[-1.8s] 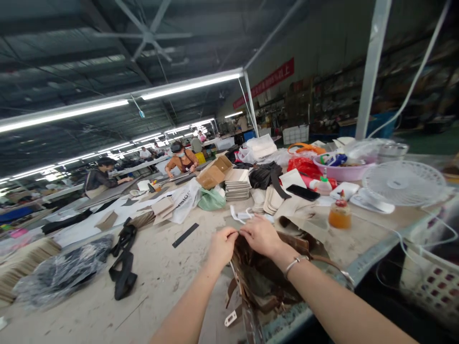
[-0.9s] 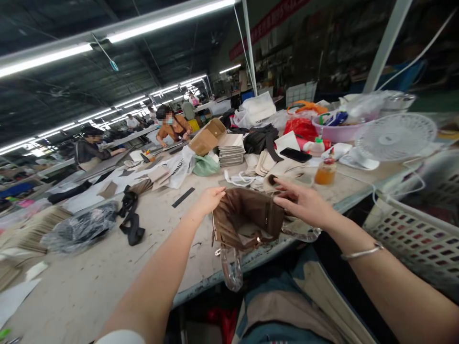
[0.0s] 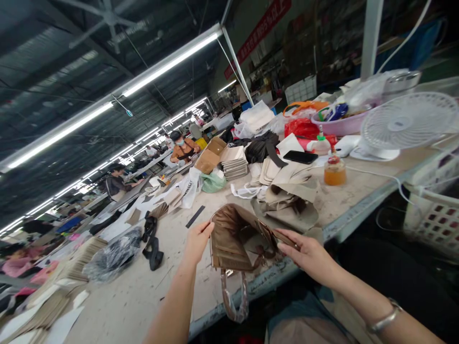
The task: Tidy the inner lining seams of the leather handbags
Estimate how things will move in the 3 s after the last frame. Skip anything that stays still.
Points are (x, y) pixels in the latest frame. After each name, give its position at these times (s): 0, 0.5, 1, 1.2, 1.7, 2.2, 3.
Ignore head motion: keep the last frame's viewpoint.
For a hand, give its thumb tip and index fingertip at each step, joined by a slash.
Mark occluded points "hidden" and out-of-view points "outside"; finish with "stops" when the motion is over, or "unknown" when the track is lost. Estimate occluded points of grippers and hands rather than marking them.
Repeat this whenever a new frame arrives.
brown leather handbag: (240, 241) (245, 236) (240, 240) (240, 237) (237, 239) (236, 240) (232, 246)
left hand: (215, 223)/(218, 222) (214, 232)/(216, 226) (236, 280)/(217, 255) (235, 281)/(217, 255) (222, 259)/(223, 251) (211, 257)/(221, 253) (239, 289)/(223, 273)
right hand: (280, 244)/(273, 230) (284, 239)/(277, 231) (271, 231)/(268, 215) (264, 226)/(263, 225) (261, 228)/(268, 232) (259, 232)/(262, 224) (266, 250)/(258, 239)

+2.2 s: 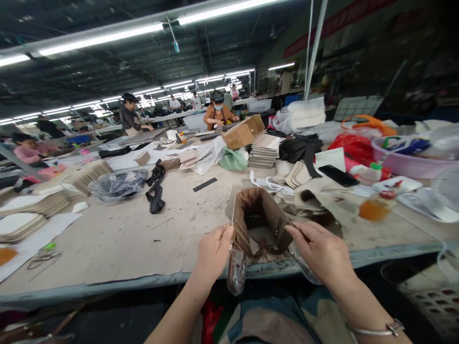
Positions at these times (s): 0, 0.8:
left hand: (229, 229)/(235, 229) (246, 268)/(230, 246)
right hand: (289, 228)/(290, 222) (295, 248)/(288, 234)

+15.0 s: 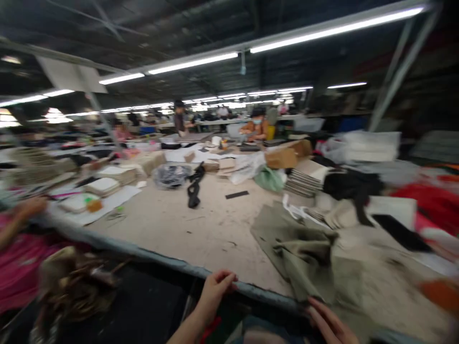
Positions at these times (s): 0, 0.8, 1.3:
left hand: (238, 274)/(238, 280) (269, 282)/(277, 282) (348, 330)/(341, 309)
right hand: (304, 301)/(302, 291) (330, 294)/(331, 276) (361, 310)/(354, 310)

